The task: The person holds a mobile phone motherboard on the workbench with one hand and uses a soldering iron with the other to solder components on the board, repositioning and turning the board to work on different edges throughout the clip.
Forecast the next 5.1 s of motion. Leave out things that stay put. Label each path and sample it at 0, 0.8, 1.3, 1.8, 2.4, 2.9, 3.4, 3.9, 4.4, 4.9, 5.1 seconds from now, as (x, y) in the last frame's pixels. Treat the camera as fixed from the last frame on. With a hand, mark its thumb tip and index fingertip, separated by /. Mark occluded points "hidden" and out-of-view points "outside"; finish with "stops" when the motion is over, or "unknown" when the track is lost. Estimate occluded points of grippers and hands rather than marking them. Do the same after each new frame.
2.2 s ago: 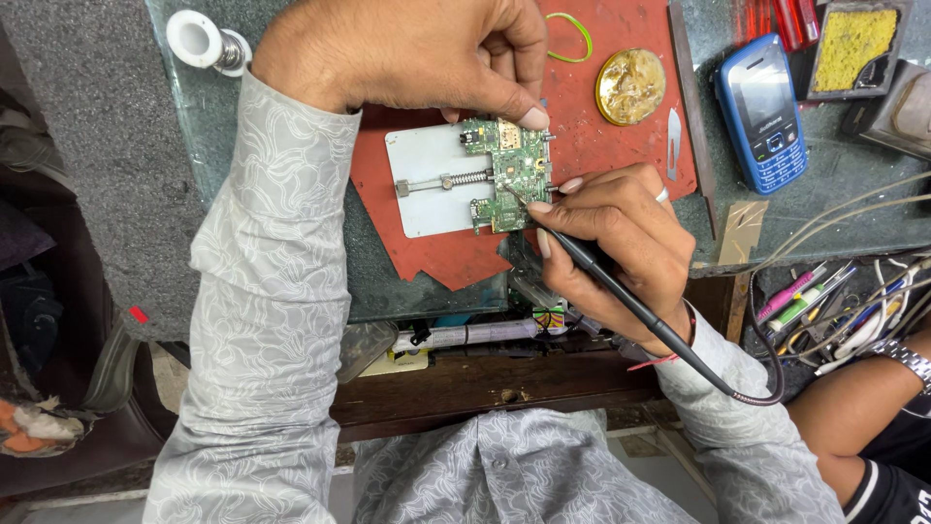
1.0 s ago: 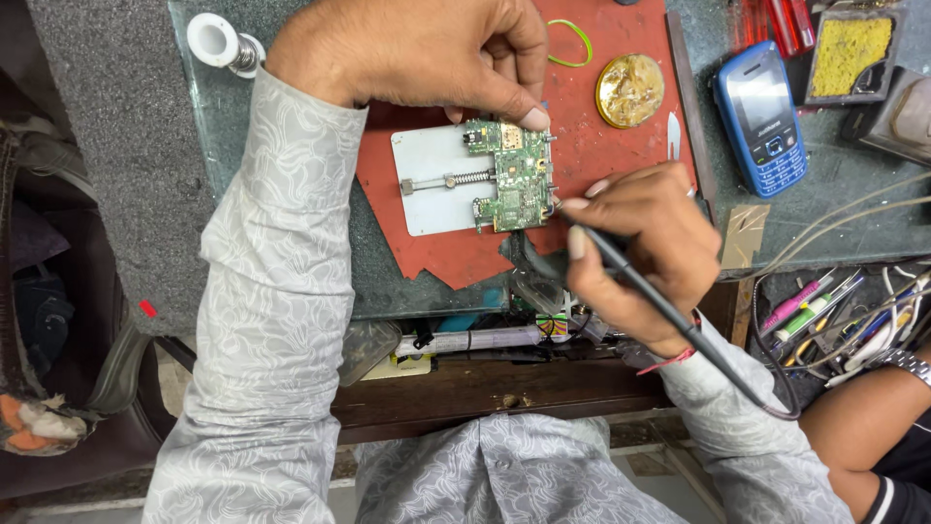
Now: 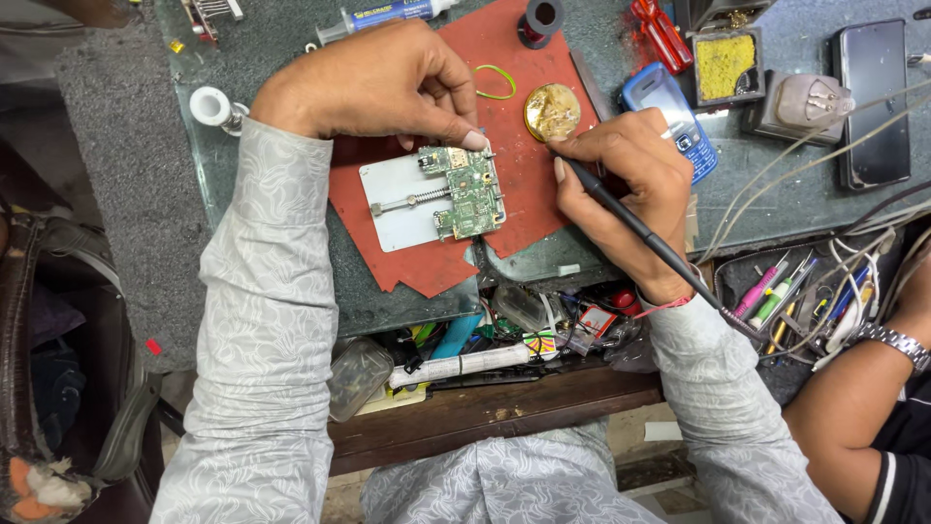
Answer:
black soldering iron: (640, 230) (639, 225) (654, 221) (585, 271) (577, 276) (576, 276) (584, 285) (606, 285) (676, 213) (643, 219) (639, 229)
left hand: (475, 146)/(459, 139) (477, 149)/(458, 144) (494, 147)/(473, 140) (506, 147)/(482, 138) (503, 152)/(480, 139) (505, 151)/(488, 138) (499, 140)/(489, 133) (501, 142)/(485, 131) (491, 149)/(469, 145) stops
right hand: (563, 166)/(563, 147) (565, 165)/(567, 145) (582, 161)/(585, 146) (516, 231)/(515, 208) (509, 239)/(509, 216) (510, 237)/(508, 215) (520, 245)/(516, 224) (525, 227)/(528, 209) (613, 143)/(620, 127) (572, 164)/(575, 140) (569, 164)/(571, 137)

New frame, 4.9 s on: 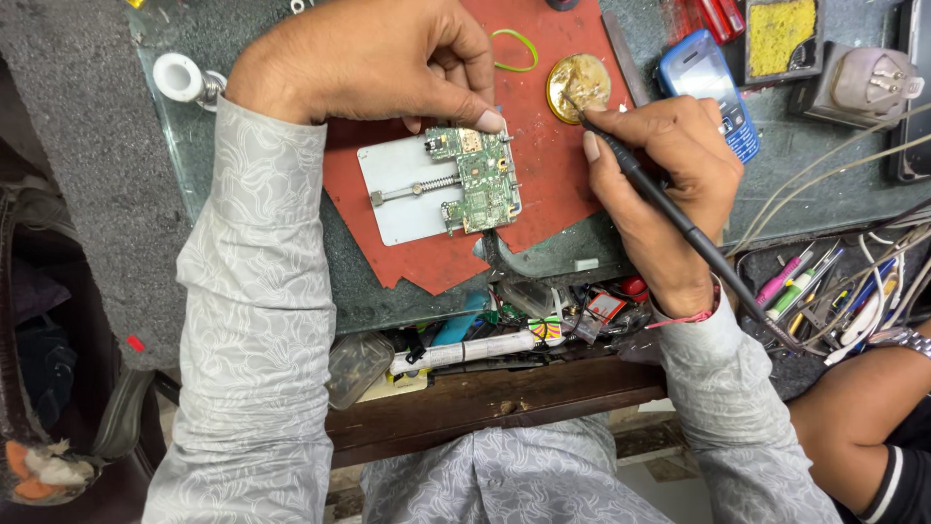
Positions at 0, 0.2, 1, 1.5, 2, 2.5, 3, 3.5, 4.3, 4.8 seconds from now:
black soldering iron: (669, 208) (664, 218) (650, 276) (603, 290) (601, 293) (601, 293) (601, 290) stops
green phone motherboard clamped in a metal holder: (448, 183) (451, 182) (445, 159) stops
left hand: (494, 128)/(474, 119) (497, 125)/(480, 115) (476, 80)/(472, 64) (486, 86)/(476, 78) (483, 90)/(472, 72) (483, 92)/(471, 69) (488, 95)/(477, 75) (488, 94)/(477, 80) (485, 91)/(479, 73) (486, 92)/(472, 87)
right hand: (594, 143)/(599, 116) (591, 143)/(595, 112) (569, 217)/(568, 201) (542, 236)/(551, 219) (533, 237)/(541, 224) (534, 237)/(543, 227) (535, 236)/(542, 223) (535, 231)/(538, 221) stops

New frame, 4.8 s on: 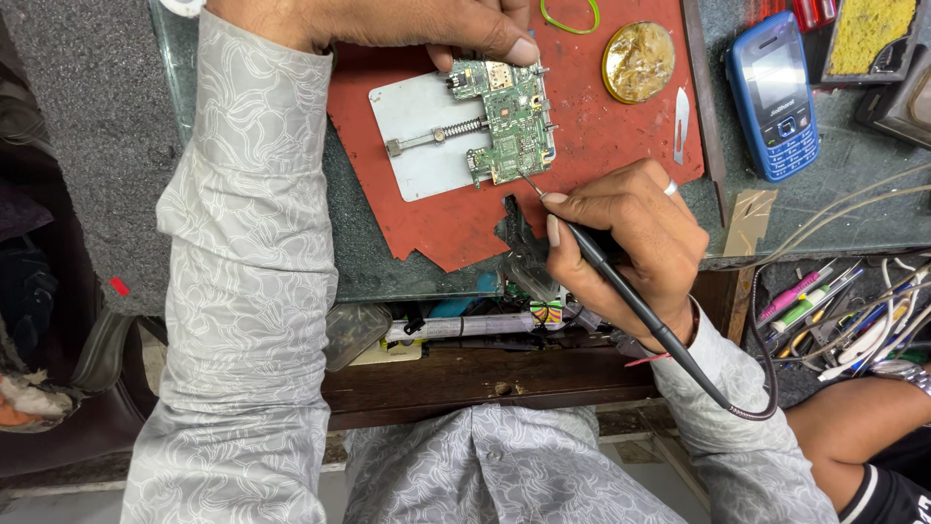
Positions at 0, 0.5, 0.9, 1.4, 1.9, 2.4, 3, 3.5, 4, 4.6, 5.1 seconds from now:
black soldering iron: (617, 281) (618, 282) (621, 283) (619, 283) (657, 266) (643, 255) (629, 279) (620, 279) stops
green phone motherboard clamped in a metal holder: (470, 128) (472, 129) (473, 128) (471, 127) (488, 100) (481, 170) (504, 203) stops
left hand: (530, 52)/(512, 44) (529, 51)/(514, 45) (534, 51)/(518, 45) (536, 44)/(525, 38) (487, 4)/(464, 12) (429, 148)/(390, 146) (532, 245)/(477, 121) (528, 254)/(477, 128) stops
right hand: (555, 212)/(560, 202) (557, 213)/(565, 203) (557, 214)/(566, 203) (561, 213)/(570, 204) (597, 176)/(608, 157) (575, 177)/(584, 157) (559, 206)/(583, 188) (551, 207)/(574, 189) stops

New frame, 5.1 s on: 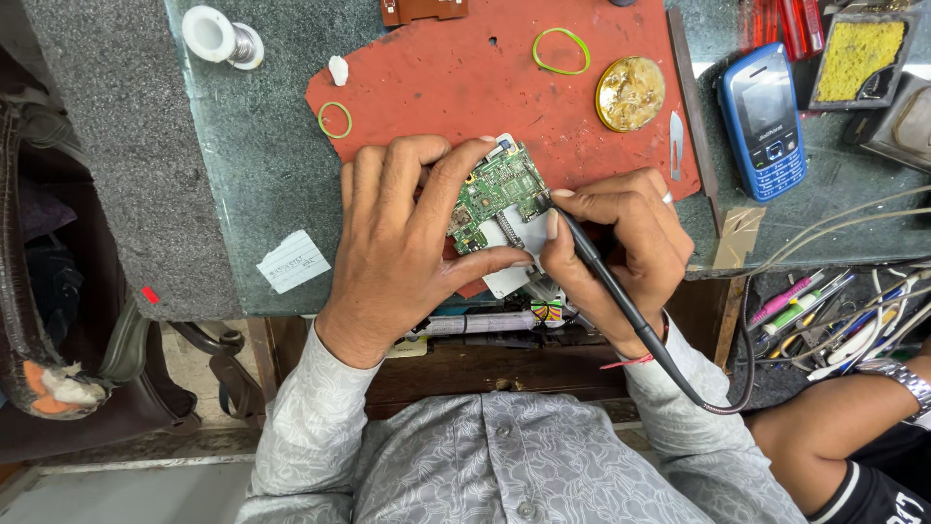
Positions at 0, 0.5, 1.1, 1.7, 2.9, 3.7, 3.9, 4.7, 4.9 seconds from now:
black soldering iron: (611, 285) (610, 285) (609, 285) (637, 284) (630, 277) (629, 278) (622, 279) (634, 281) (648, 282)
left hand: (525, 261)/(480, 148) (525, 262)/(480, 150) (524, 261)/(480, 148) (513, 259)/(482, 136) (480, 263)/(484, 147) stops
right hand: (549, 215)/(571, 202) (548, 219)/(569, 202) (547, 216)/(569, 200) (570, 206)/(586, 195) (555, 212)/(570, 199) (556, 211)/(569, 196) (552, 213)/(568, 198) (565, 206)/(581, 202) (574, 197)/(587, 203)

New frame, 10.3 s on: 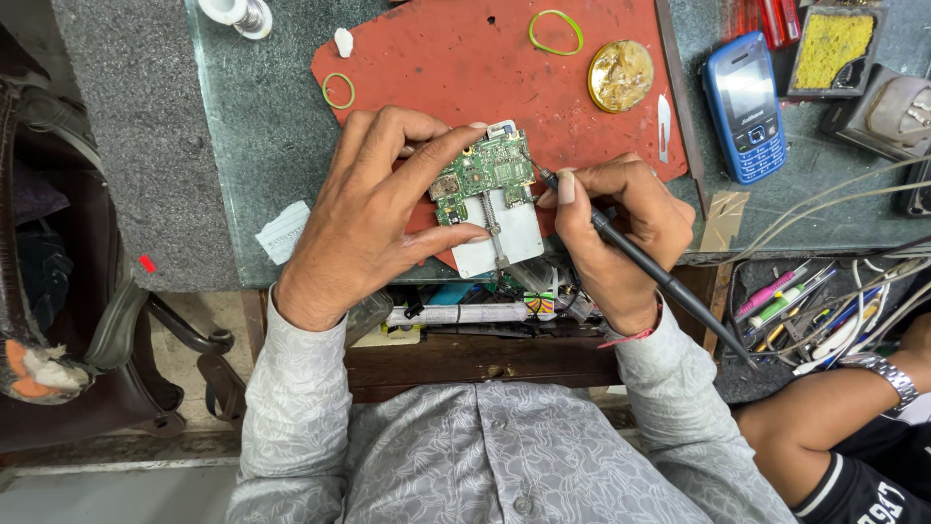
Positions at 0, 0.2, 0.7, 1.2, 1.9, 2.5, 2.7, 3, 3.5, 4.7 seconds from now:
black soldering iron: (640, 258) (648, 256) (668, 202) (693, 155) (657, 221) (658, 213) (673, 206) (689, 212) (676, 227) (669, 231)
green phone motherboard clamped in a metal holder: (484, 192) (484, 190) (483, 164) (460, 168) (454, 186) (446, 191) (448, 194) (448, 192) (449, 199) (443, 162)
left hand: (475, 242)/(478, 126) (476, 234)/(478, 121) (468, 197)/(477, 96) (442, 176)/(472, 101) (419, 183)/(473, 129) (410, 185)/(478, 140) (408, 189)/(479, 142) (402, 190)/(478, 136) (405, 187)/(489, 141) (447, 224)/(439, 107)
right hand: (568, 174)/(578, 188) (571, 168)/(581, 184) (617, 102)/(623, 91) (632, 96)/(636, 77) (606, 142)/(610, 125) (614, 143)/(625, 132) (625, 139)/(634, 124) (629, 141)/(637, 126) (589, 183)/(589, 173) (570, 206)/(568, 187)

